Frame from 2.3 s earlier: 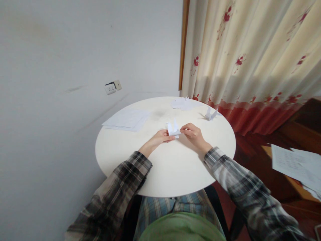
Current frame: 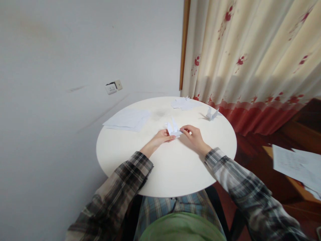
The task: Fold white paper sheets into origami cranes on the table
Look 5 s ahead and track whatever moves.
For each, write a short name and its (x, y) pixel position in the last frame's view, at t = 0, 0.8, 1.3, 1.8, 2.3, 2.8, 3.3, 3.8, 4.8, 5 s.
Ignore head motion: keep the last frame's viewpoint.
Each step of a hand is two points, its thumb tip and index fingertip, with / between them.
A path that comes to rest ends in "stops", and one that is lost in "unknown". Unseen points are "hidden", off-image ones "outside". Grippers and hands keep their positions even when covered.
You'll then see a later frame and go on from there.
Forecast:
right hand: (182, 130)/(180, 131) (183, 131)/(180, 132) (183, 131)/(179, 130) (182, 131)/(181, 132) (184, 129)/(180, 129) (184, 129)/(181, 128) (185, 130)/(182, 130) (183, 130)/(181, 129) (187, 126)/(183, 124) (188, 128)/(183, 121)

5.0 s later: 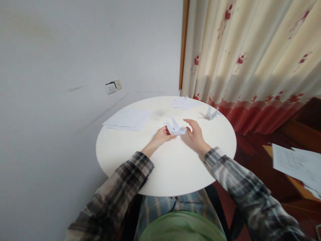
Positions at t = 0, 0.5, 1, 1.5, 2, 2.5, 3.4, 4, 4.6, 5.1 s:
right hand: (187, 127)/(183, 121) (183, 129)/(180, 127) (183, 128)/(181, 129) (183, 128)/(183, 130) (183, 128)/(183, 130) (183, 127)/(185, 128) (181, 129)/(181, 128) (182, 130)/(182, 130) (187, 124)/(186, 122) (183, 127)/(185, 130)

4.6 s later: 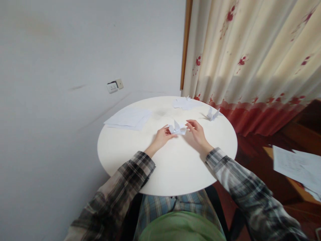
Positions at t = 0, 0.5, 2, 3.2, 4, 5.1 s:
right hand: (188, 124)/(187, 122) (184, 127)/(186, 130) (183, 130)/(182, 130) (185, 129)/(183, 125) (184, 129)/(183, 128) (182, 129)/(182, 129)

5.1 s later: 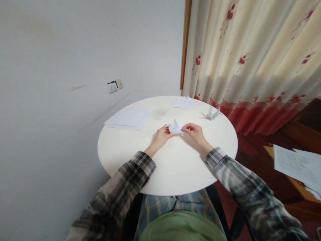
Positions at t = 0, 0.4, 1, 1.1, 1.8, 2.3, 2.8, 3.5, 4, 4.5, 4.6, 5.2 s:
right hand: (182, 129)/(183, 129) (183, 129)/(183, 126) (182, 132)/(182, 120) (181, 132)/(180, 124) (182, 132)/(179, 125) (183, 130)/(181, 127) (183, 129)/(182, 130) (184, 130)/(182, 130) (184, 129)/(183, 125) stops

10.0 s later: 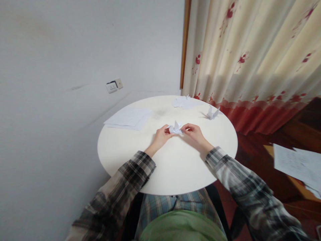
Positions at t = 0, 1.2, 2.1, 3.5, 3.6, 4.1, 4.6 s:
left hand: (177, 135)/(173, 131) (176, 134)/(174, 129) (174, 130)/(173, 130) (171, 127)/(169, 128) stops

